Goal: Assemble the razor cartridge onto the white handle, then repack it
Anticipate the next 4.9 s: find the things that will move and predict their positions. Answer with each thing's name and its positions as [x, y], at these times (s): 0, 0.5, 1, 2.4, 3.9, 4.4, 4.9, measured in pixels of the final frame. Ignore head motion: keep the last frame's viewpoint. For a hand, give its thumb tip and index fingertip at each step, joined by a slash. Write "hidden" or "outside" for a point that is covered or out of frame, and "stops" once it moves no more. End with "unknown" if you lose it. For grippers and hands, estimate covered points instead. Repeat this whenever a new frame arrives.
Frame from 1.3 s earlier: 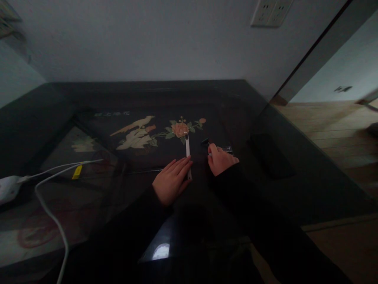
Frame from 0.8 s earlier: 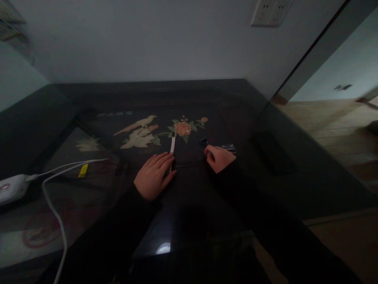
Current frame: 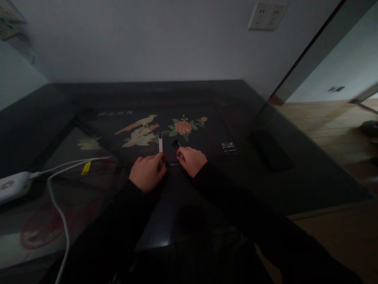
clear plastic cartridge case: [229, 148] [229, 148] [228, 146] [198, 153] stops
left hand: [164, 164]/[164, 162] [165, 164]/[165, 164] [181, 170]/[183, 159] [183, 172]/[188, 163] [181, 171]/[185, 166] stops
right hand: [178, 157]/[177, 157] [200, 139]/[199, 146] [227, 151]/[228, 137] [197, 162]/[197, 147] [197, 161]/[197, 148] [198, 161]/[197, 147] [198, 164]/[195, 158]

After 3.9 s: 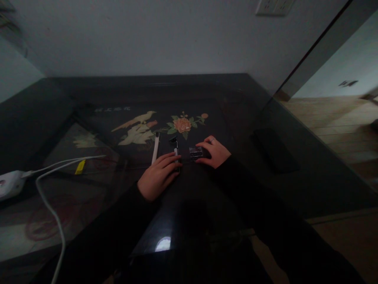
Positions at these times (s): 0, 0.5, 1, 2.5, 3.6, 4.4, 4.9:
left hand: [178, 172]/[182, 167] [178, 172]/[182, 166] [178, 171]/[183, 167] [195, 203]/[185, 210] [197, 205]/[190, 209] stops
right hand: [196, 161]/[196, 147] [197, 161]/[197, 146] [196, 165]/[193, 159] [193, 206]/[202, 203] [193, 210]/[202, 204] stops

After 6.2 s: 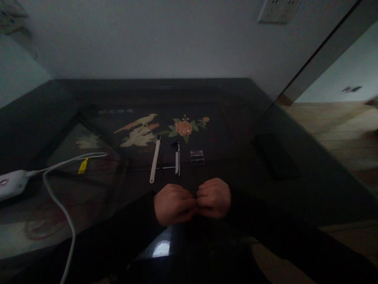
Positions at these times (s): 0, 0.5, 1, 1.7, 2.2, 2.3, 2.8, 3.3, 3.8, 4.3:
black and silver razor handle: [177, 159] [177, 159] [177, 159] [179, 160] [180, 160] [179, 159] [183, 164] [197, 176] stops
razor cartridge with green strip: [174, 143] [174, 143] [174, 143] [175, 143] [182, 143] [181, 142] [186, 141] [206, 155] [203, 163] [208, 165]
left hand: [198, 207]/[189, 211] [197, 206]/[189, 210] [193, 196]/[186, 203] [178, 162]/[171, 167] [183, 163]/[175, 170] [182, 162]/[174, 169] [187, 167]/[178, 176] [200, 190]/[188, 187] [199, 189]/[193, 184] [199, 184]/[197, 170]
right hand: [192, 213]/[201, 206] [191, 212]/[200, 206] [190, 206]/[201, 200] [189, 208]/[200, 201] [189, 206]/[200, 200] [189, 206]/[200, 200] [197, 182]/[205, 181] [198, 172]/[198, 167] [199, 178]/[202, 174] [198, 179]/[200, 175]

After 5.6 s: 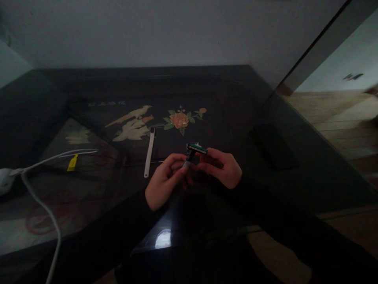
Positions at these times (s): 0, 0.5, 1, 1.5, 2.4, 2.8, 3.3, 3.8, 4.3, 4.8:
black and silver razor handle: [187, 164] [204, 166] [203, 162] [199, 162] [200, 164] [200, 164] [199, 164] [208, 156] [212, 145] [186, 146]
razor cartridge with green strip: [197, 148] [218, 154] [186, 160] [183, 161] [182, 162] [183, 162] [182, 162] [181, 158] [186, 164] [191, 172]
left hand: [191, 168]/[190, 162] [188, 162]/[189, 158] [190, 171]/[187, 150] [187, 168]/[185, 153] [189, 170]/[185, 156] [189, 171]/[185, 156] [188, 170]/[185, 155] [185, 166]/[183, 153] [190, 171]/[188, 157] [195, 182]/[193, 164]
right hand: [195, 166]/[195, 160] [204, 164]/[199, 165] [200, 167]/[193, 151] [201, 167]/[188, 157] [203, 166]/[190, 160] [206, 166]/[190, 160] [207, 167]/[189, 160] [204, 160]/[199, 145] [210, 147]/[206, 137] [182, 144]/[184, 134]

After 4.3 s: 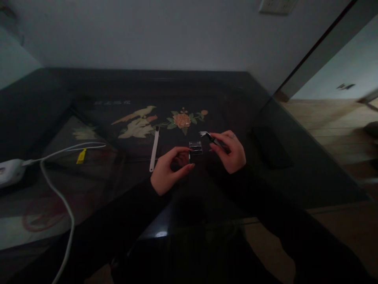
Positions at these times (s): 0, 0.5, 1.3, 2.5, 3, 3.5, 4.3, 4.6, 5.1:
black and silver razor handle: [214, 142] [189, 143] [179, 148] [207, 146] [207, 146] [208, 140] stops
razor cartridge with green strip: [190, 158] [196, 165] [197, 171] [197, 169] [193, 162] [190, 156] [191, 157] [191, 156] [197, 169]
left hand: [194, 164]/[192, 152] [199, 174]/[197, 158] [200, 179]/[201, 162] [199, 177]/[200, 161] [194, 169]/[194, 154] [192, 164]/[190, 149] [193, 165]/[189, 152] [187, 154]/[187, 157] [193, 164]/[202, 175]
right hand: [213, 144]/[208, 135] [186, 141]/[188, 132] [179, 147]/[180, 144] [206, 143]/[206, 141] [204, 136]/[209, 137] [191, 157]/[195, 163] [194, 157]/[193, 162] [196, 155]/[197, 162] [197, 162]/[200, 171]

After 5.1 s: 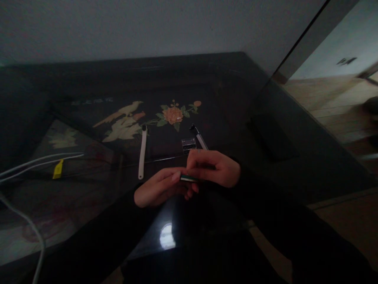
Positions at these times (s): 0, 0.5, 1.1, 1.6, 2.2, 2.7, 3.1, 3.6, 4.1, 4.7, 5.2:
white toothbrush-like handle with dark bristles: [142, 152] [142, 152] [142, 152] [142, 152] [142, 152] [142, 152] [147, 150] [166, 120] [188, 137] [187, 146] [186, 147]
razor cartridge with green strip: [188, 178] [190, 189] [192, 191] [190, 183] [189, 183] [197, 214] [195, 219] [177, 183] [163, 143] stops
left hand: [182, 175]/[197, 182] [185, 189]/[202, 190] [186, 195]/[199, 193] [182, 189]/[202, 181] [184, 194]/[199, 180] [192, 243]/[208, 207] [188, 254]/[208, 206] [172, 199]/[190, 172] [160, 144]/[168, 140] [163, 149]/[168, 143] [163, 148]/[168, 144]
right hand: [187, 172]/[192, 180] [187, 184]/[193, 188] [188, 188]/[193, 191] [193, 147]/[195, 154] [186, 151]/[187, 155] [128, 156]/[147, 158] [134, 152]/[148, 149] [166, 132]/[159, 128] [195, 153]/[186, 136] [194, 157]/[184, 144] [194, 159]/[183, 145]

